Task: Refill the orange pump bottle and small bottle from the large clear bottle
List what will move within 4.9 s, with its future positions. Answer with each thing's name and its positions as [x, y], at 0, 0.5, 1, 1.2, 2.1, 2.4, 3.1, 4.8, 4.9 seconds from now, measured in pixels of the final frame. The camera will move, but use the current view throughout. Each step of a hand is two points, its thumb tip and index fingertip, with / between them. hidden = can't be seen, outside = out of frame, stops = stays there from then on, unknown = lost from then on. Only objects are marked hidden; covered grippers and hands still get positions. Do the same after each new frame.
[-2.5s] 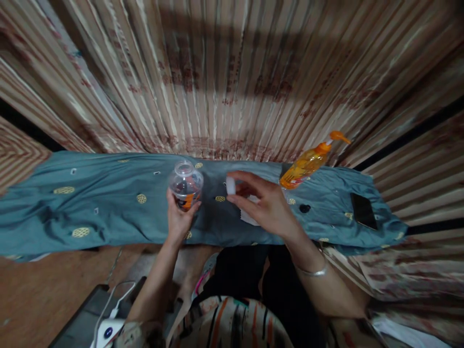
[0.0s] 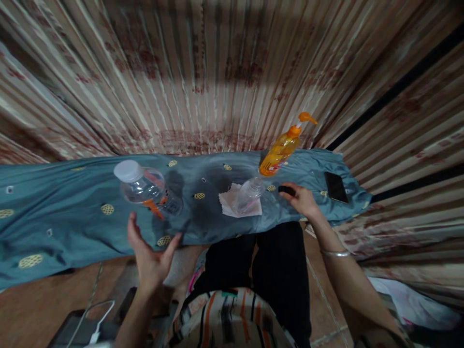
black bottle cap: [285, 189] [258, 182] [258, 181] [258, 180] [258, 181] [258, 179] [261, 180] [262, 181] [263, 176]
white paper tissue: [239, 203] [239, 203] [239, 203] [239, 203] [239, 203] [239, 203] [239, 203] [262, 186] [262, 174]
left hand: [184, 232]/[135, 213] [257, 205]/[245, 181] stops
right hand: [277, 189]/[279, 186] [261, 185]/[250, 182] [256, 184]/[252, 179] [252, 185]/[252, 174] [251, 184]/[259, 178] [252, 184]/[256, 177] [251, 184]/[254, 177] [241, 194]/[254, 177] [250, 184]/[252, 176]

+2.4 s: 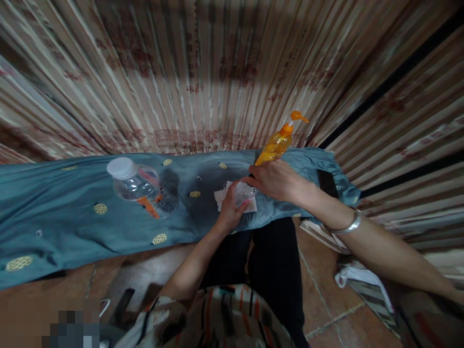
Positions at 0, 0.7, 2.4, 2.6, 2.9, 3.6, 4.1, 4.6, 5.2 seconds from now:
black bottle cap: [252, 176] [253, 177] [252, 176] [253, 173] [251, 180] [252, 175] [254, 179] [247, 162] [240, 184]
white paper tissue: [233, 199] [233, 199] [255, 183] [255, 172] [257, 187] [256, 168] [262, 175] [264, 190] [252, 194]
right hand: [246, 181]/[250, 174] [245, 181]/[248, 175] [235, 191]/[248, 175] [244, 181]/[246, 173] [238, 200]/[252, 181] [256, 185]/[254, 178] [258, 190]/[257, 180] [261, 191]/[253, 189] [252, 195]/[244, 197]

